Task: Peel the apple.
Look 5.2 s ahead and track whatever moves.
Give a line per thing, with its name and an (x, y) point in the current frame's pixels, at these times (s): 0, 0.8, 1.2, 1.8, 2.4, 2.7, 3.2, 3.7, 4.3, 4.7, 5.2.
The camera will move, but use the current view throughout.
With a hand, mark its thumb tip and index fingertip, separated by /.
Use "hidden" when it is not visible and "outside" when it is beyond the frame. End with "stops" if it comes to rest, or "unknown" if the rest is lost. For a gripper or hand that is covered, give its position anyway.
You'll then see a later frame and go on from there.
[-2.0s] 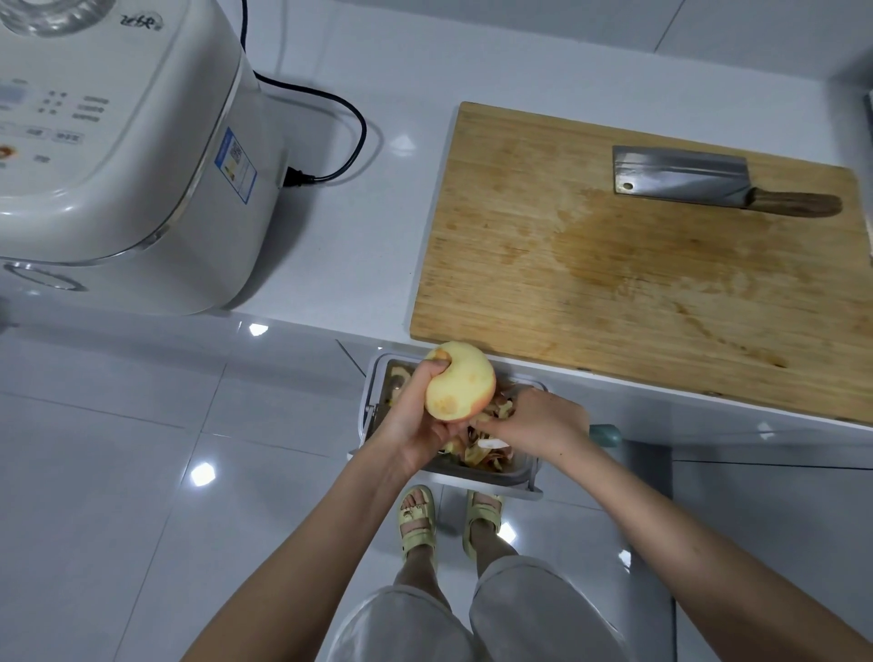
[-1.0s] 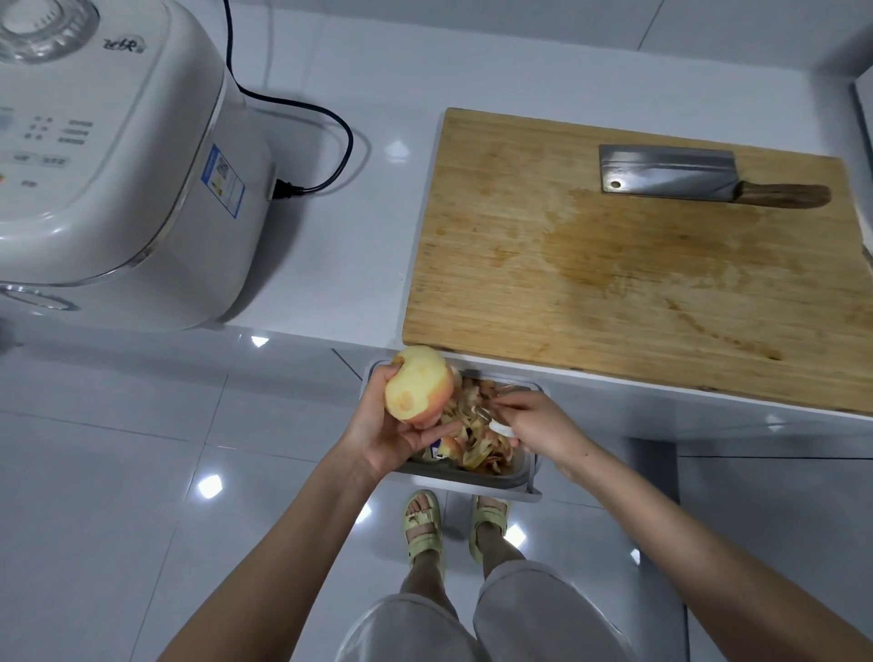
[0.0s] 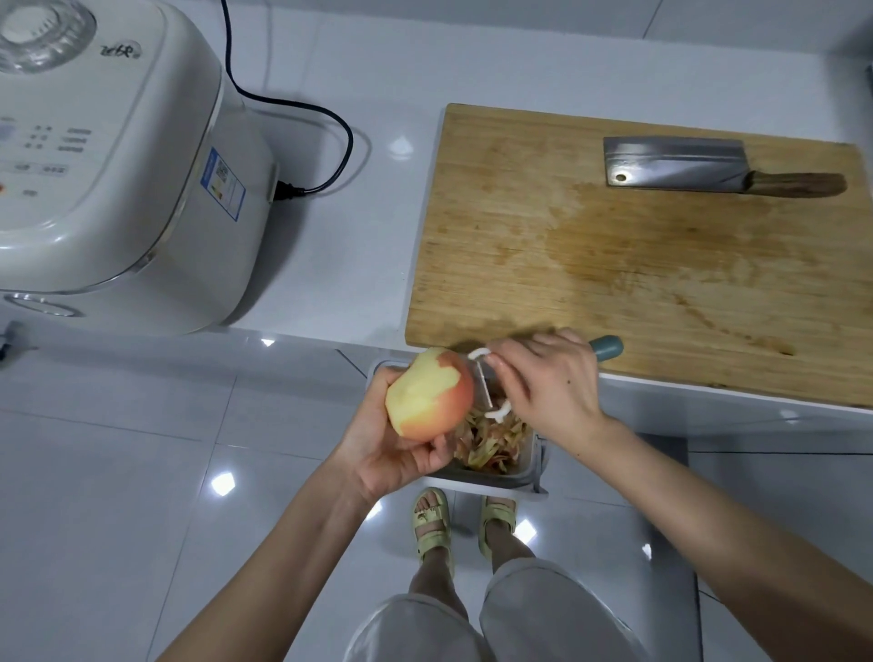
apple: (430, 394) (422, 375) (416, 395) (403, 386) (400, 400) (406, 398) (408, 403) (399, 397) (398, 380) (411, 390) (407, 400)
white peeler with teal handle: (532, 371) (529, 390) (498, 370) (503, 393) (484, 411) (477, 377) (473, 383) (472, 378) (497, 398) (466, 384) (505, 380)
left hand: (424, 372)/(460, 394) (409, 354)/(451, 378) (412, 371)/(440, 386) (391, 370)/(434, 367) (403, 391)/(419, 379) (409, 380)/(433, 393) (404, 383)/(430, 399) (399, 379)/(432, 399) (390, 359)/(439, 390) (417, 369)/(445, 396) (401, 380)/(443, 407)
right hand: (494, 346)/(491, 355) (501, 357)/(493, 367) (461, 339)/(456, 349) (482, 373)/(466, 385) (466, 388)/(451, 403) (440, 356)/(431, 356) (441, 354)/(429, 356) (438, 349)/(427, 350) (469, 369)/(468, 392) (454, 341)/(438, 351) (472, 355)/(462, 360)

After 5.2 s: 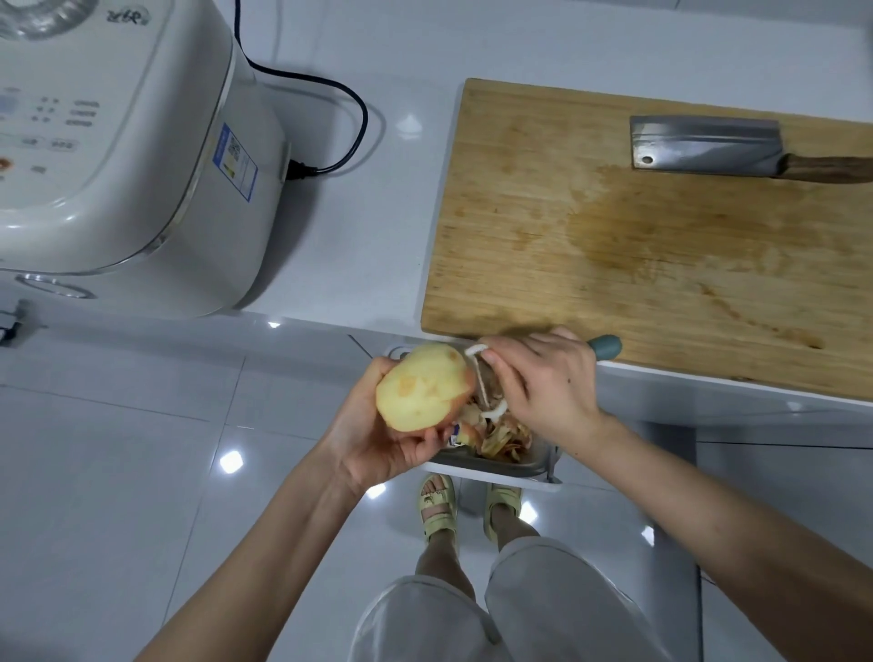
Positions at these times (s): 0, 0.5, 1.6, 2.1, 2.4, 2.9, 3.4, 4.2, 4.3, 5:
apple: (426, 389) (422, 387) (460, 398) (443, 407) (455, 425) (435, 404) (440, 421) (450, 398) (447, 402) (442, 414)
white peeler with teal handle: (527, 370) (504, 377) (505, 389) (528, 383) (515, 383) (535, 380) (530, 367) (500, 401) (502, 401) (527, 380)
left hand: (420, 369)/(461, 396) (421, 372)/(458, 392) (438, 396)/(474, 373) (471, 434)/(468, 375) (480, 470)/(490, 401) (441, 464)/(456, 364) (453, 471)/(460, 389) (486, 431)/(465, 358) (478, 445)/(464, 373) (453, 478)/(457, 374)
right hand: (493, 344)/(481, 349) (475, 350)/(458, 342) (501, 354)/(495, 395) (489, 360)/(488, 369) (462, 374)/(463, 377) (498, 346)/(494, 371) (478, 358)/(475, 374) (491, 361)/(489, 400) (484, 358)/(485, 397) (495, 357)/(495, 369)

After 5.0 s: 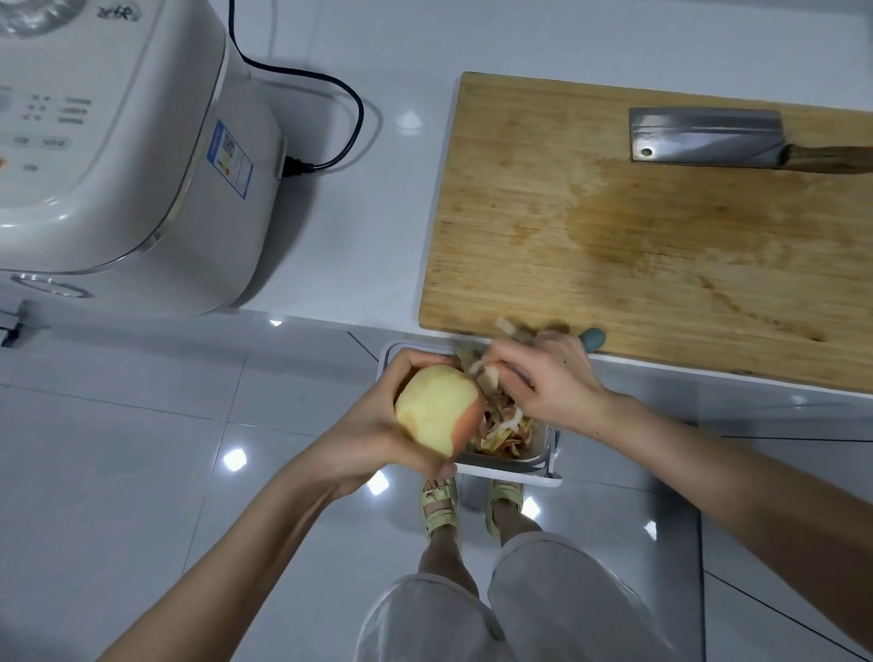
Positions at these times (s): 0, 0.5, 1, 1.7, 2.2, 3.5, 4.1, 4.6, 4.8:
apple: (439, 410) (439, 408) (434, 396) (447, 404) (453, 418) (439, 402) (445, 412) (454, 426) (451, 423)
white peeler with teal handle: (525, 375) (506, 376) (530, 387) (494, 407) (505, 377) (506, 414) (507, 431) (494, 374) (503, 373)
left hand: (450, 474)/(454, 370) (455, 463)/(456, 379) (449, 471)/(448, 362) (482, 414)/(452, 355) (477, 458)/(461, 381) (460, 444)/(449, 356) (476, 413)/(450, 362) (473, 453)/(461, 382) (468, 452)/(455, 386)
right hand: (492, 353)/(493, 365) (456, 359)/(467, 365) (498, 360)/(497, 373) (486, 365)/(477, 396) (453, 370)/(446, 372) (494, 394)/(483, 416) (478, 395)/(483, 423) (455, 379)/(450, 387) (465, 365)/(465, 376)

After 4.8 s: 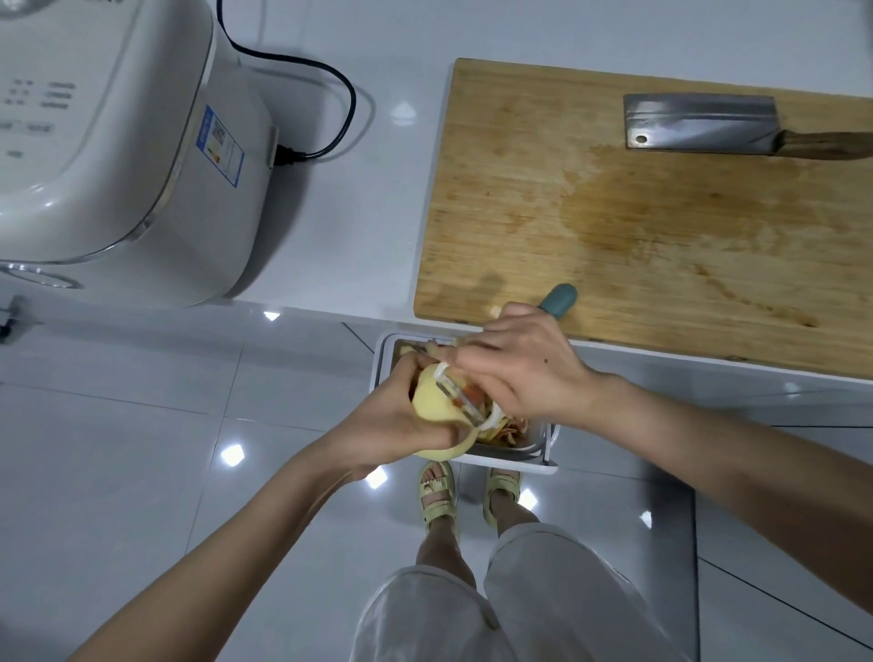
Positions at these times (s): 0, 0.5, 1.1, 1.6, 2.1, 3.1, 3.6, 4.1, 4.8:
apple: (446, 411) (434, 401) (435, 392) (456, 381) (433, 405) (429, 403) (426, 383) (436, 394) (434, 414)
white peeler with teal handle: (498, 360) (505, 375) (515, 405) (505, 428) (538, 406) (496, 364) (497, 392) (500, 425) (525, 424)
left hand: (463, 439)/(450, 374) (449, 425)/(441, 368) (451, 425)/(438, 346) (487, 424)/(460, 341) (456, 419)/(446, 368) (438, 407)/(458, 369) (446, 412)/(436, 334) (457, 382)/(443, 342) (444, 406)/(456, 385)
right hand: (459, 353)/(460, 364) (467, 353)/(466, 362) (493, 387)/(486, 389) (484, 393)/(474, 399) (481, 367)/(504, 395) (452, 344)/(451, 355) (490, 374)/(476, 380) (475, 385)/(483, 397) (486, 380)/(487, 411)

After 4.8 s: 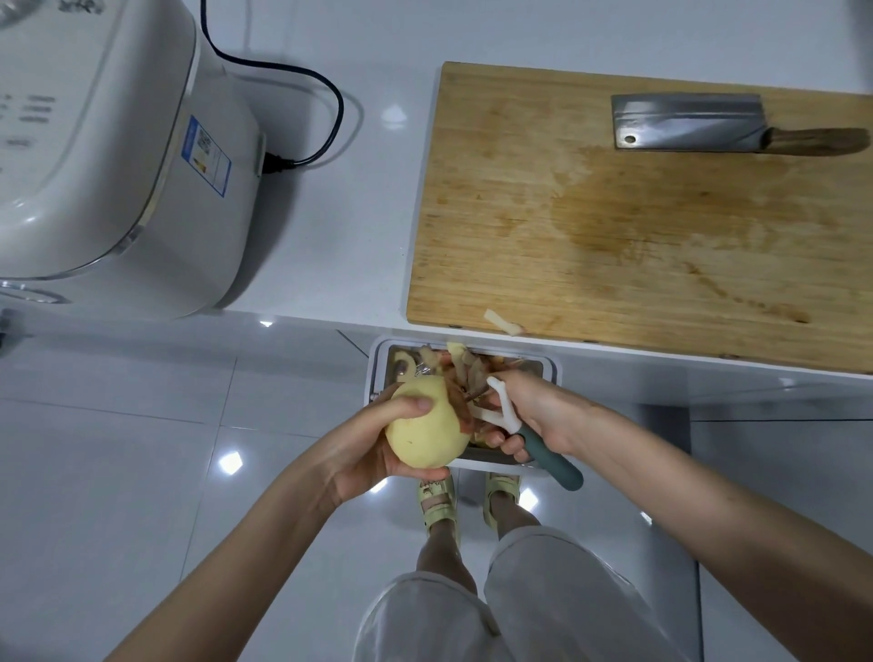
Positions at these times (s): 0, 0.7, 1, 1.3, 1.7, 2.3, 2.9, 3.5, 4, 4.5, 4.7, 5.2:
apple: (428, 422) (430, 412) (427, 413) (418, 390) (432, 393) (432, 405) (431, 408) (407, 399) (435, 384) (437, 408) (431, 403) (427, 396)
white peeler with teal handle: (521, 429) (498, 359) (497, 361) (507, 386) (495, 418) (484, 402) (509, 371) (512, 430) (486, 385) (503, 357) (501, 354) (493, 360)
left hand: (438, 414)/(451, 391) (436, 378)/(449, 367) (426, 393)/(433, 372) (412, 393)/(408, 338) (457, 410)/(434, 349) (432, 358)/(459, 374) (417, 361)/(455, 377) (424, 371)/(420, 350) (422, 347)/(437, 333) (434, 375)/(468, 380) (437, 370)/(462, 376) (425, 361)/(451, 358)
right hand: (481, 384)/(483, 417) (454, 336)/(457, 346) (456, 332)/(459, 348) (481, 359)/(470, 373) (460, 373)/(465, 389) (466, 359)/(456, 390) (487, 362)/(465, 362) (475, 394)/(462, 425) (485, 348)/(476, 385) (445, 345)/(435, 339) (455, 326)/(439, 331) (450, 328)/(442, 342)

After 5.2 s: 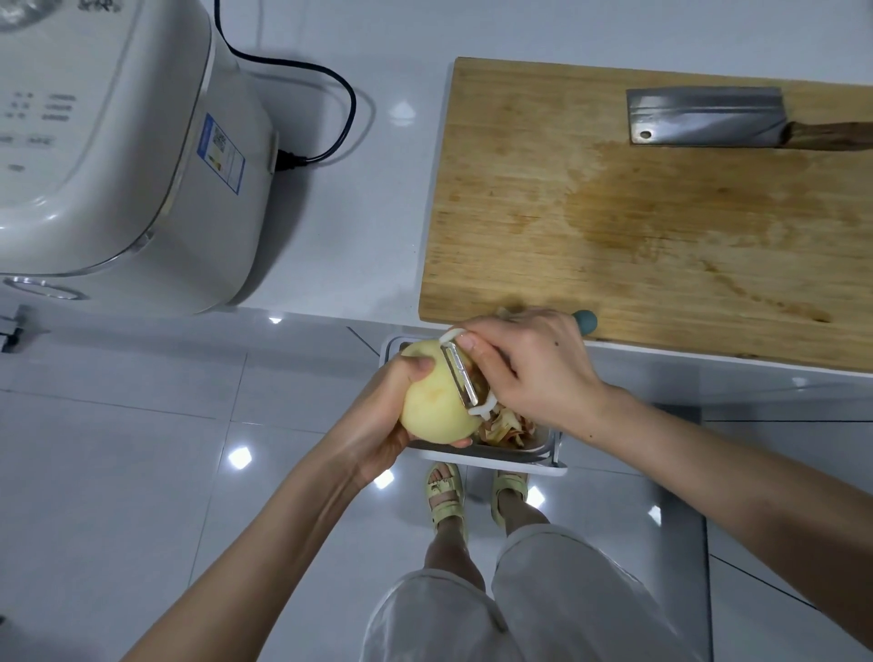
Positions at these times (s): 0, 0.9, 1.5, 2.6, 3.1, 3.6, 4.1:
apple: (441, 393) (431, 388) (443, 400) (444, 414) (440, 408) (426, 404) (412, 388)
white peeler with teal handle: (507, 358) (511, 377) (516, 356) (490, 355) (497, 348) (523, 353) (508, 396)
left hand: (439, 358)/(464, 355) (416, 346)/(455, 356) (440, 353)/(476, 370) (459, 357)/(483, 415) (454, 355)/(479, 403) (443, 358)/(465, 391) (428, 337)/(438, 367)
right hand: (465, 326)/(456, 339) (471, 338)/(473, 356) (469, 336)/(474, 349) (434, 339)/(441, 349) (446, 329)/(455, 341) (490, 337)/(487, 351) (489, 359)/(519, 409)

